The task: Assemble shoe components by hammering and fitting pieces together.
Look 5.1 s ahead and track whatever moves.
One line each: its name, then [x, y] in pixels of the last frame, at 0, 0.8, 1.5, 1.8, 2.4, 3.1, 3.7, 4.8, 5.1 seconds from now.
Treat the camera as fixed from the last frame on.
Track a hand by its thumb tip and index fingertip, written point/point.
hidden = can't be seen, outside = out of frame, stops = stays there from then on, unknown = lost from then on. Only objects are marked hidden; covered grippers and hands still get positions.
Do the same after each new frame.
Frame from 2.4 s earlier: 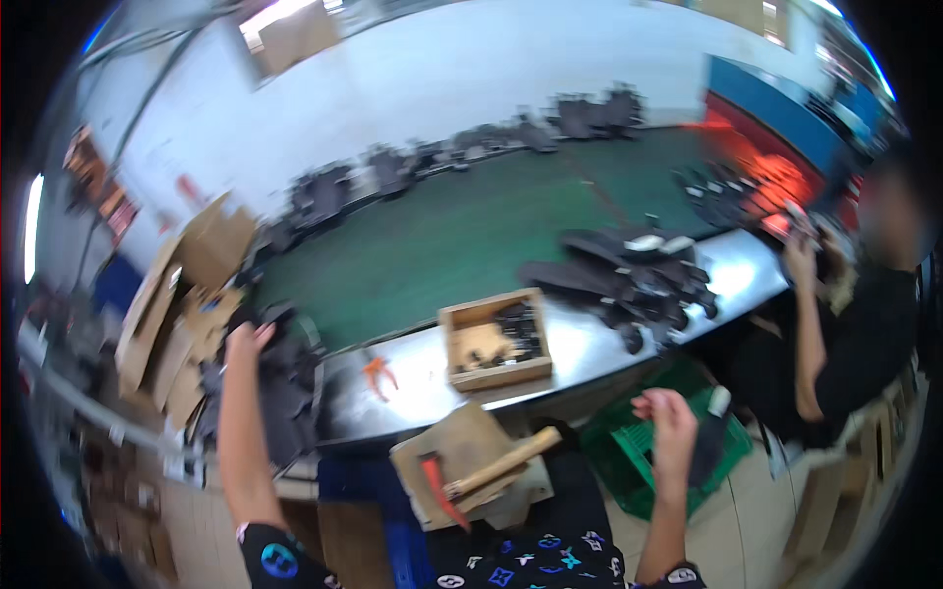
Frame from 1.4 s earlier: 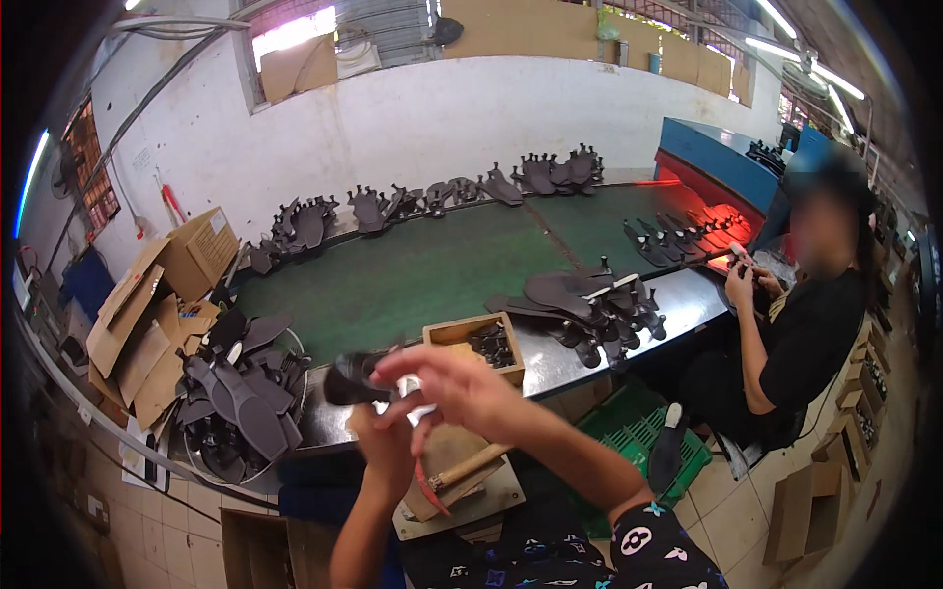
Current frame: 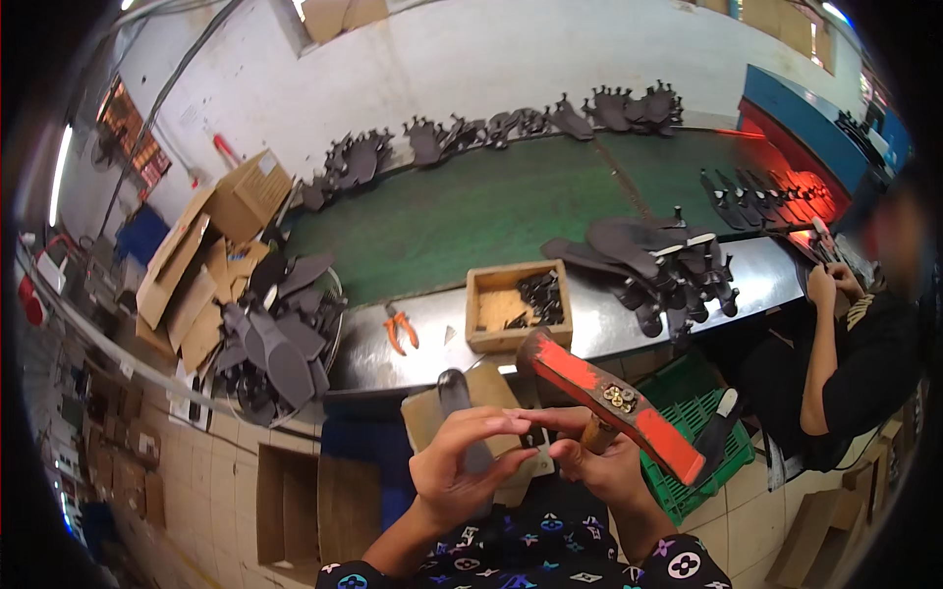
red-headed hammer with wooden handle: [610, 409] [486, 335] [466, 386] [471, 357] [465, 410] [455, 443] [458, 455] stops
dark grey heeled shoe sole: [469, 439] [483, 456] [487, 469] [481, 468] [485, 468] [464, 557] [501, 507] hidden hidden
small black heel tip: [533, 434] [464, 379] [465, 390] [465, 396] [465, 438] [464, 508] [513, 436] hidden hidden
left hand: [525, 448]/[500, 416] [469, 391]/[462, 377] [468, 406]/[462, 389] [466, 407]/[464, 390] [470, 421]/[427, 369] [462, 527]/[482, 526] [471, 519]/[493, 501] [362, 365]/[336, 315] [365, 395]/[356, 369]
right hand: [552, 442]/[528, 412] [472, 385]/[470, 373] [481, 402]/[470, 387] [484, 406]/[479, 386] [496, 448]/[480, 417] [505, 458]/[472, 439] [523, 439]/[518, 422] [521, 232]/[528, 238] [428, 414]/[427, 372]

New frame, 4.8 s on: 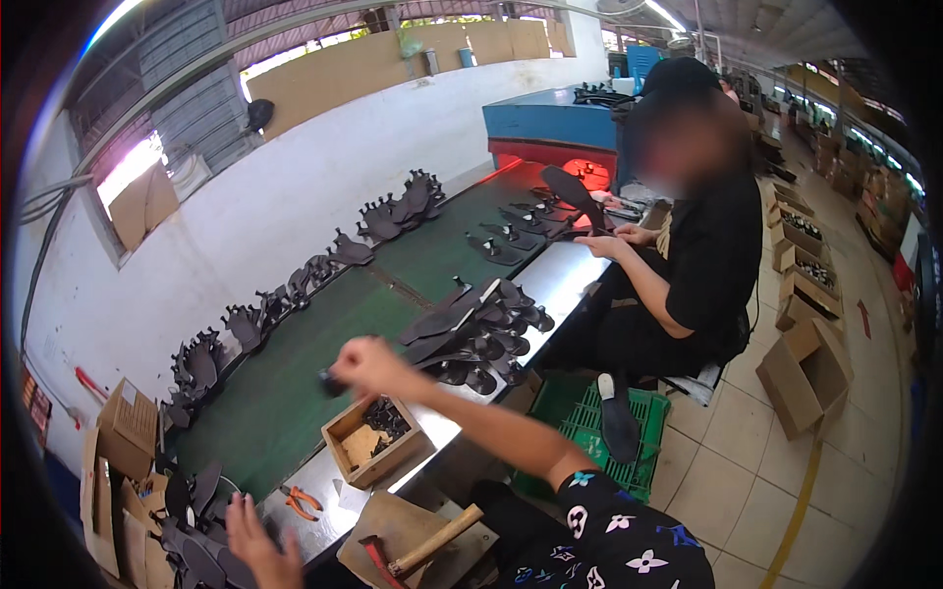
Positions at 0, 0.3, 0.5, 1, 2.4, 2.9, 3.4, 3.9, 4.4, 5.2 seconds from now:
red-headed hammer with wooden handle: [401, 564] [401, 564] [423, 544] [485, 507] [428, 481] [403, 496] [406, 491] [362, 490] [365, 529] [384, 524]
dark grey heeled shoe sole: hidden [323, 569] [367, 582] [434, 547] [412, 537] [412, 537] [412, 537] [440, 547] [444, 562] [436, 560]
small black heel tip: hidden hidden hidden hidden [390, 551] [396, 558] [390, 544] [367, 516] hidden hidden
left hand: [288, 534]/[244, 502] [297, 552]/[280, 537] [339, 563]/[332, 549] [394, 549]/[354, 537] [400, 569]/[396, 569] [401, 567]/[379, 561] [388, 552]/[385, 552] [377, 527]/[366, 519] [385, 529]/[374, 521] [396, 536]/[340, 519]
right hand: [338, 373]/[348, 374] [350, 544]/[328, 514] [462, 538]/[478, 514] [522, 547]/[521, 537] [397, 555]/[382, 541] [396, 560]/[401, 548] [400, 549]/[396, 538] [376, 516]/[369, 507] [384, 523]/[370, 516] [407, 541]/[381, 519]

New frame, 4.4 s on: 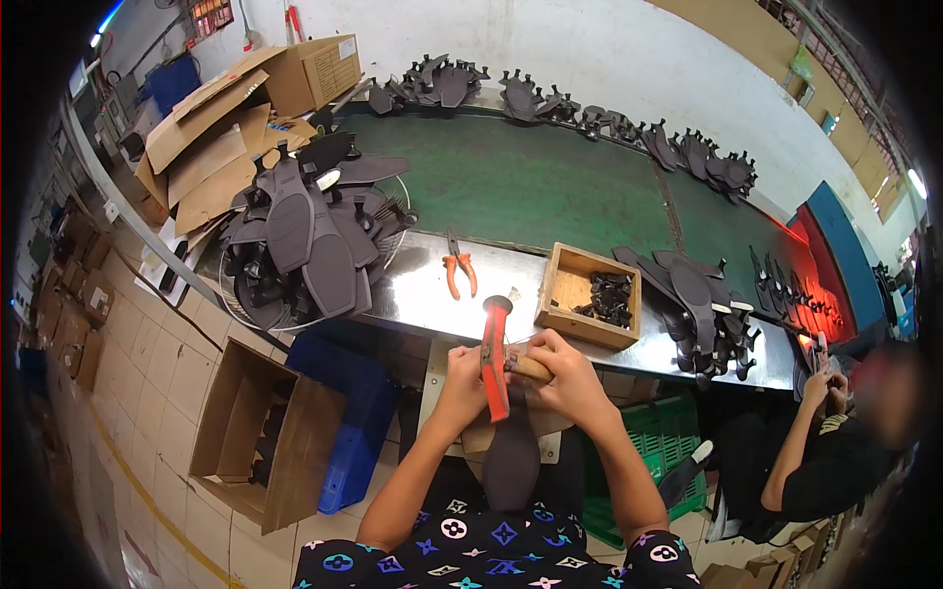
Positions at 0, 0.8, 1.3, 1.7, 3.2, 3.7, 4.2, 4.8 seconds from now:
red-headed hammer with wooden handle: [502, 361] [560, 388] [615, 369] [510, 407] [499, 419] [499, 419] [604, 464] [622, 465]
dark grey heeled shoe sole: [511, 445] [512, 438] [509, 444] [521, 545] [684, 294] hidden hidden hidden
dark grey heeled shoe sole: hidden hidden hidden hidden [258, 215] [538, 359] [506, 436] [506, 421]
left hand: [507, 374]/[507, 359] [512, 389]/[482, 326] [507, 398]/[514, 379] [527, 505]/[540, 502] [257, 199]/[232, 190] [539, 365]/[531, 327] [499, 379]/[485, 343] [585, 293]/[578, 290]
right hand: [527, 373]/[524, 357] [560, 420]/[566, 383] [602, 415]/[613, 373] [531, 435]/[523, 407] [700, 344]/[707, 340] [606, 372]/[579, 337] [599, 483]/[609, 489] [609, 472]/[606, 467]

